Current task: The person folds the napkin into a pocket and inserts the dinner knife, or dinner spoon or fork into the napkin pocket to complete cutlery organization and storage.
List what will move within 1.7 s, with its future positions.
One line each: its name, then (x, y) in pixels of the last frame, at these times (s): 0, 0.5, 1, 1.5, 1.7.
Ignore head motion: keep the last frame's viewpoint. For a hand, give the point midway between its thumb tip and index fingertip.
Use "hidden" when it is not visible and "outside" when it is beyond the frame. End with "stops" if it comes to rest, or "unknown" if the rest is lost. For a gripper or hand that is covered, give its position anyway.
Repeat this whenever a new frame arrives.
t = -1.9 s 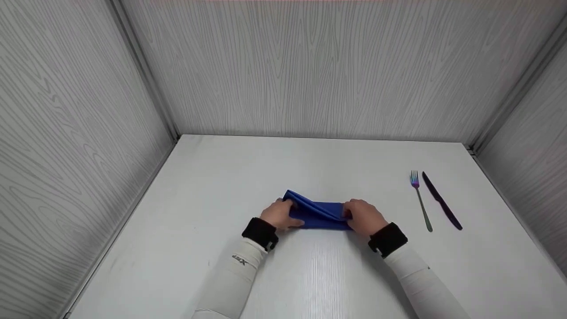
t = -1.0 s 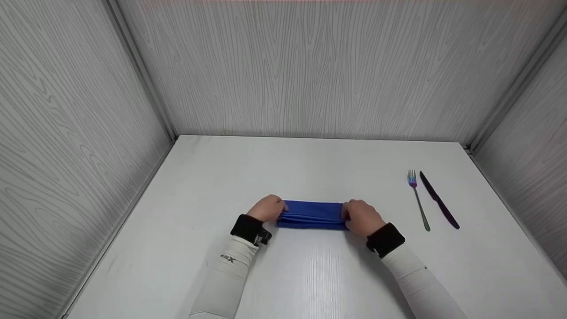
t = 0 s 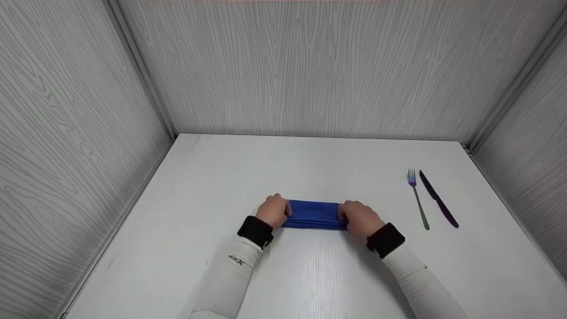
blue cloth napkin: (314, 214) (320, 217) (323, 212) (325, 210) (328, 210)
left hand: (282, 213) (288, 219) (288, 214) (291, 212) (295, 212)
right hand: (343, 217) (348, 223) (354, 223) (356, 220) (359, 221)

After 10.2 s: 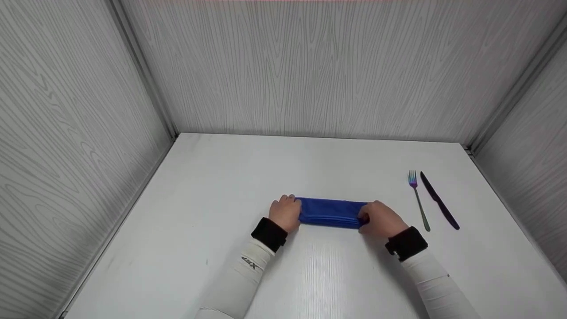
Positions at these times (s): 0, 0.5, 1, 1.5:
left hand: (294, 209) (295, 205) (296, 191) (290, 192)
right hand: (356, 221) (360, 216) (365, 198) (357, 200)

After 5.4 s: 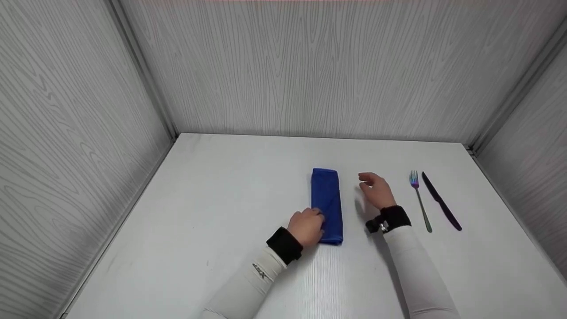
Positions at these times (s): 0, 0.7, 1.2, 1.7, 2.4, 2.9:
iridescent metal fork: (420, 201) (419, 198) hidden hidden (413, 192) (396, 169)

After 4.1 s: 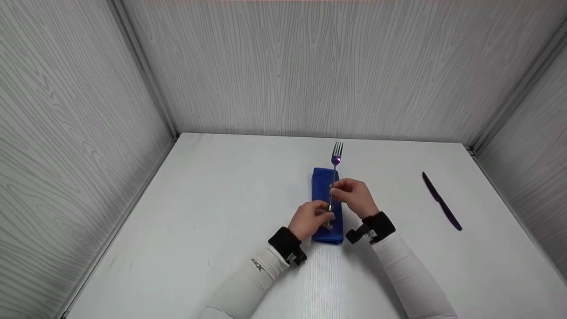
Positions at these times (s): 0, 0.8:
iridescent metal fork: (333, 180) (343, 194)
right hand: (327, 185) (347, 167)

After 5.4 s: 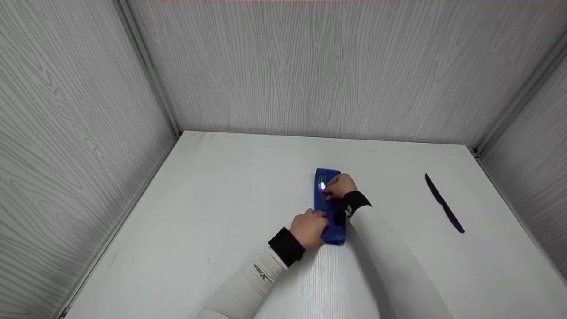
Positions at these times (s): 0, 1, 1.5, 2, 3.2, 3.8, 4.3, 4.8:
dark purple dinner knife: (444, 203) (444, 203) (443, 202) (428, 205) (402, 182) (355, 180) (335, 189) (337, 194)
left hand: (320, 230) (320, 229) (321, 230) (321, 230) (325, 228) (333, 207) (332, 206) (333, 211)
right hand: (321, 185) (409, 172) (431, 195) (415, 196) (395, 171) (350, 168) (331, 179) (336, 172)

